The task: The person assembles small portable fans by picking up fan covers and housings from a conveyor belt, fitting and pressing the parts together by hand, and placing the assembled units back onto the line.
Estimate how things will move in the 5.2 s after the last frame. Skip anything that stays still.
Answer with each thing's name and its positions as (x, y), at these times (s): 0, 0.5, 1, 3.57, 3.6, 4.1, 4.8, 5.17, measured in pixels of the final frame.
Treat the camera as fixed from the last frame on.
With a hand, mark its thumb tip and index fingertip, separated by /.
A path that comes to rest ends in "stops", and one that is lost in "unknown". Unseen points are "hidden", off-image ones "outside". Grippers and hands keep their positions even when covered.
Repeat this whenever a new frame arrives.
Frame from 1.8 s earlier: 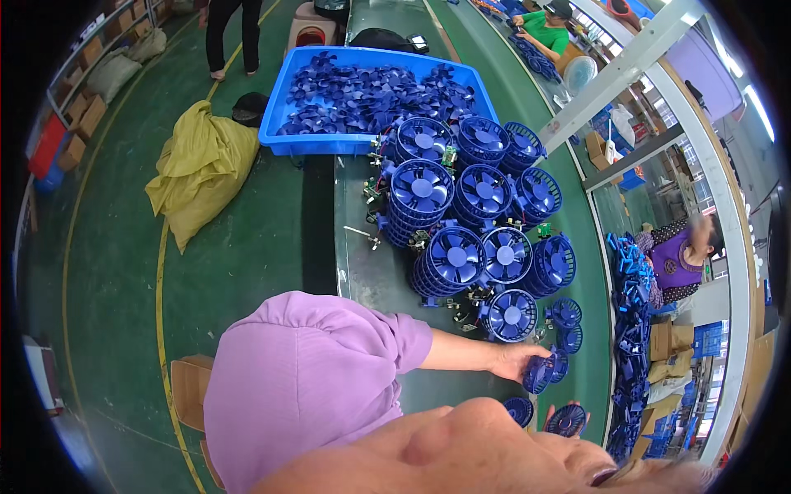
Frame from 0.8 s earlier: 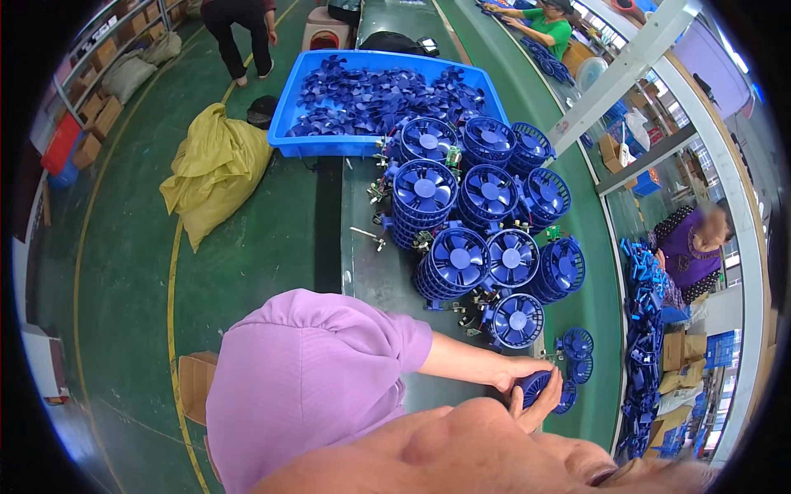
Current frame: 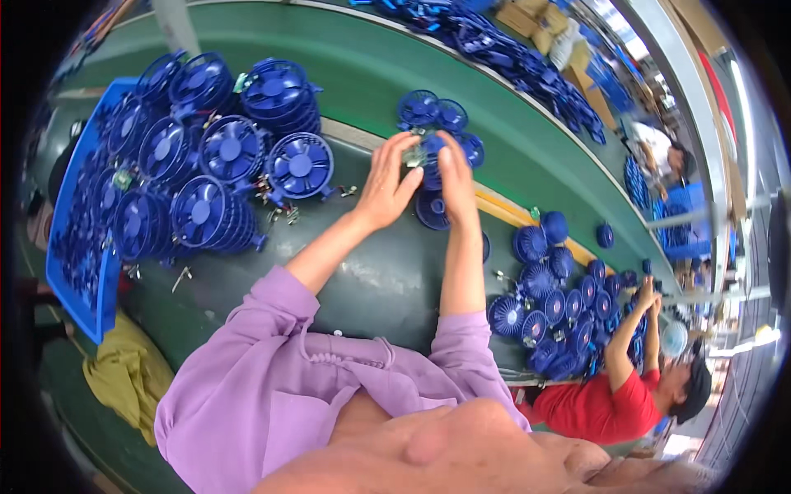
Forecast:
blue fan housing with blades: (426, 157) (575, 205) stops
round blue fan cover: (433, 153) (578, 202) stops
blue fan housing with blades: (419, 109) (430, 120) (423, 122) (501, 142) stops
round blue fan cover: (433, 207) (437, 207) (469, 166) (505, 140) stops
blue fan housing with blades: (468, 151) (468, 151) (468, 151) hidden hidden (416, 159) (430, 148) (414, 140)
blue fan housing with blades: (450, 117) (450, 117) (450, 117) (521, 165) (520, 165) (350, 167) stops
left hand: (418, 170)/(411, 138) (434, 119)/(452, 117) (409, 134)/(409, 114) (411, 157)/(416, 144) (411, 156)/(416, 143) (413, 124)/(414, 106) (404, 121)/(432, 128) (393, 115)/(422, 118)
right hand: (446, 149)/(445, 134) (423, 222)/(440, 182) (454, 159)/(462, 143) (523, 182)/(525, 178) (523, 182)/(526, 177) (415, 172)/(416, 144) (460, 184)/(480, 162) (436, 207)/(450, 186)

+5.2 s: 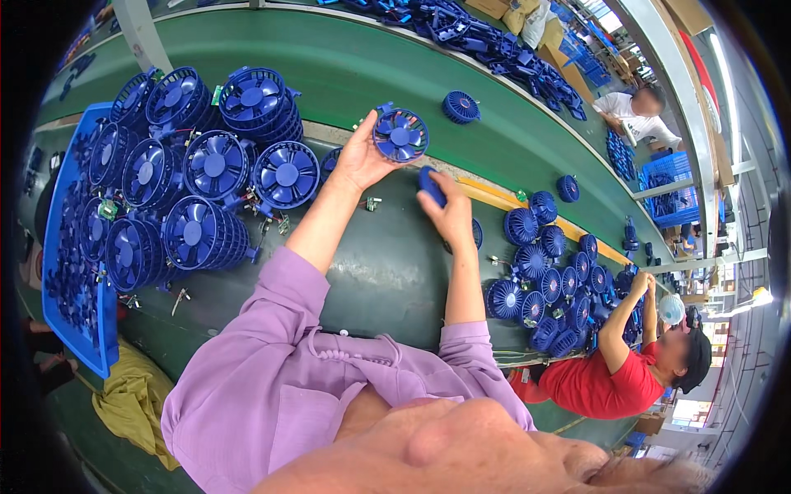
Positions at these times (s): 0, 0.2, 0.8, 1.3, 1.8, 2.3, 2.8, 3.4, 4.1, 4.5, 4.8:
blue fan housing with blades: (400, 135) (409, 143) (426, 125) (435, 137) (501, 167) stops
round blue fan cover: (431, 188) (436, 156) (423, 130) (441, 134) (505, 165) stops
blue fan housing with blades: (334, 164) (334, 164) (334, 164) (334, 164) (364, 192) (394, 149) (365, 161) (347, 161) (303, 169) (418, 138) (403, 118)
round blue fan cover: (470, 233) (470, 233) (470, 233) (470, 233) (452, 245) (427, 165) (376, 157) (364, 155) (323, 165) (421, 134) (406, 115)
left hand: (374, 110)/(402, 110) (381, 115)/(404, 118) (407, 130)/(411, 124) (387, 158)/(400, 143) (380, 158)/(380, 156) (402, 139)/(397, 129) (393, 123)/(416, 133) (423, 139)/(414, 119) (404, 125)/(385, 106) (402, 146)/(392, 123) (393, 146)/(388, 127)
right hand: (425, 196)/(436, 174) (435, 153)/(439, 138) (417, 150)/(423, 125) (446, 136)/(470, 116) (451, 239)/(471, 209) (463, 150)/(467, 132) (411, 152)/(419, 126) (431, 137)/(408, 126) (419, 139)/(414, 123) (437, 138)/(461, 118) (426, 136)/(429, 123)

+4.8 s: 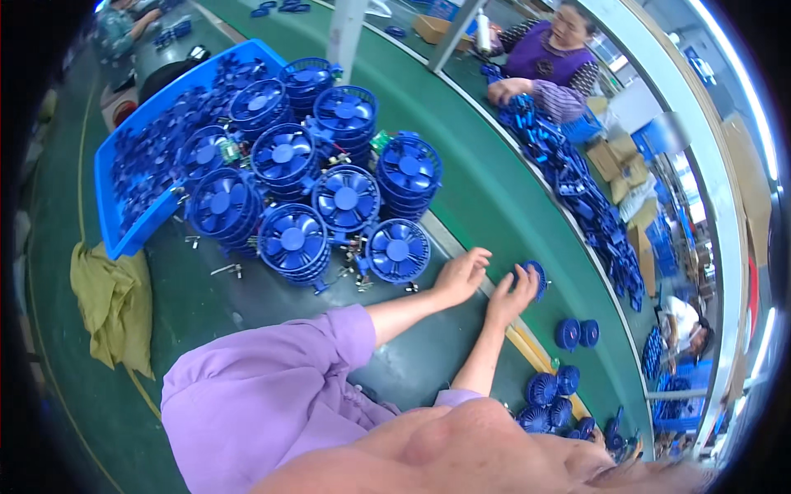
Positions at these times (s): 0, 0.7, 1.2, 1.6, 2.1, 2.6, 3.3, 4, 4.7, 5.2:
blue fan housing with blades: (530, 280) (593, 356) stops
round blue fan cover: (533, 279) (595, 356) stops
right hand: (510, 276)/(518, 267) (500, 273)/(502, 269) stops

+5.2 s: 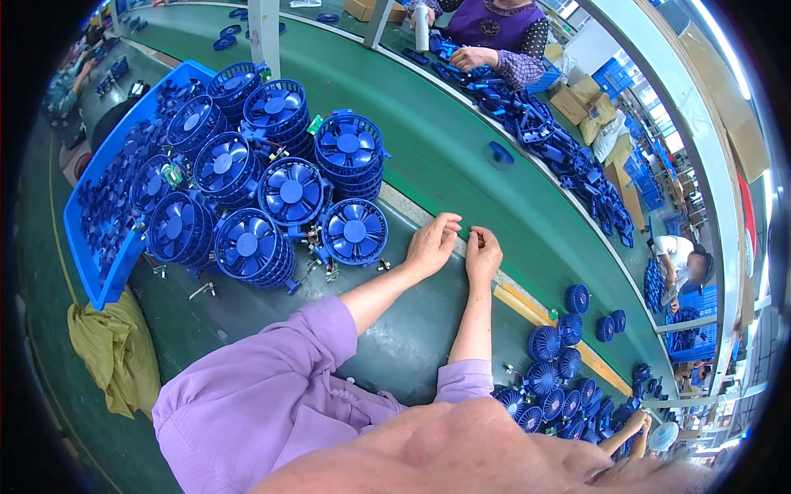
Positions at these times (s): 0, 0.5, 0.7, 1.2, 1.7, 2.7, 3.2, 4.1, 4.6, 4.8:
round blue fan cover: (501, 153) (501, 153) (501, 153) (501, 153) (501, 153) (501, 153) (501, 153) (501, 153) (577, 212) (577, 206)
right hand: (474, 233)/(474, 229) (473, 234)/(474, 230) (474, 234)/(474, 230) (473, 234)/(474, 230) (473, 234)/(474, 230) (473, 235)/(474, 231) (476, 236)/(476, 232) (477, 227)/(480, 222) (544, 215)/(561, 217) (551, 212)/(558, 219)

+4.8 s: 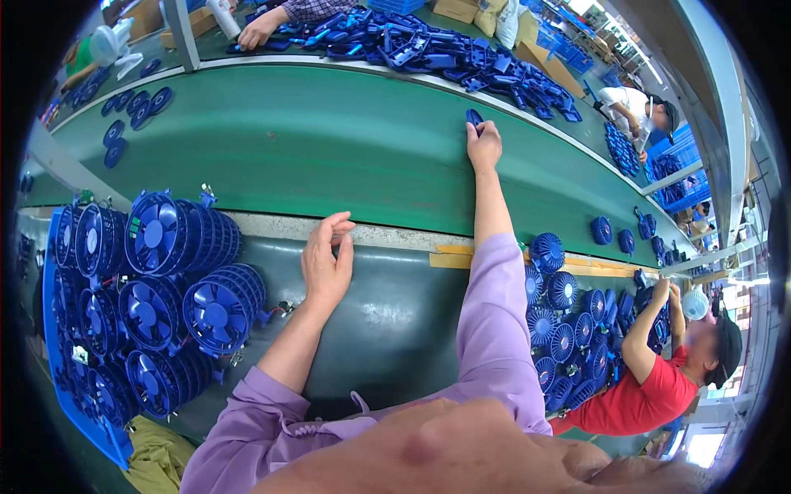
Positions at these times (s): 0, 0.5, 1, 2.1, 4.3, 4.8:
round blue fan cover: (475, 121) (349, 126) (252, 84) (259, 46) (257, 56) (257, 56)
right hand: (467, 125)/(479, 129) (394, 114)/(399, 110) (299, 69)/(303, 68) (295, 41)/(304, 36) (307, 78)/(303, 64) outside

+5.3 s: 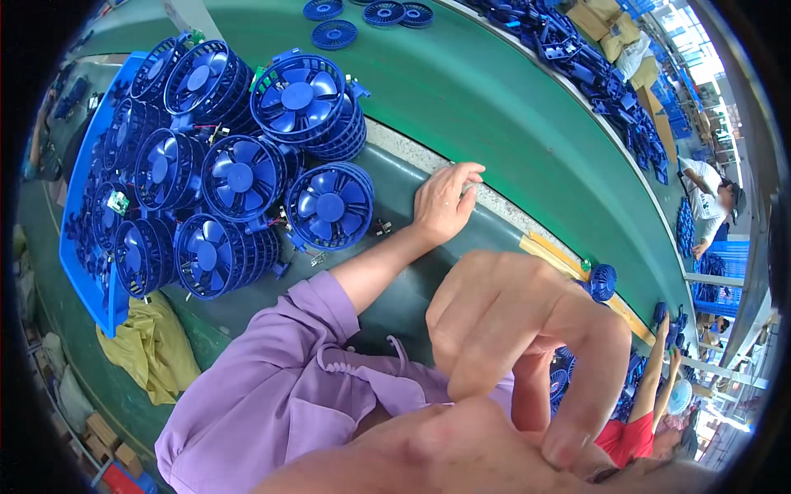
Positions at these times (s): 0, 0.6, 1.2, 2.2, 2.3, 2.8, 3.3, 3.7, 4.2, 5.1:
round blue fan cover: (383, 14) (383, 14) (383, 14) (383, 14) (383, 14) (453, 56) (463, 201) (430, 200) stops
round blue fan cover: (415, 15) (415, 15) (415, 15) (415, 15) (457, 18) (484, 57) (487, 232) (447, 242) stops
round blue fan cover: (323, 9) (323, 9) (323, 9) (323, 9) (323, 9) (323, 9) (323, 9) (391, 37) hidden hidden
round blue fan cover: outside outside outside outside outside outside outside outside outside (390, 63)
left hand: (473, 187)/(481, 169) (476, 192)/(484, 171) (478, 190)/(484, 170) (476, 191)/(484, 184) (475, 192)/(484, 187) (474, 193)/(480, 194) (484, 242)/(490, 240) (417, 289)/(425, 286) (409, 288)/(421, 284) (407, 281)/(417, 281)
right hand: (534, 468)/(560, 462) (520, 466)/(531, 459) (514, 465)/(527, 456) (465, 51)/(467, 33) (454, 39)/(457, 21) (452, 58)/(457, 51) (448, 170)/(444, 165) (425, 57)/(422, 47) (395, 18)/outside (449, 86)/(460, 66)

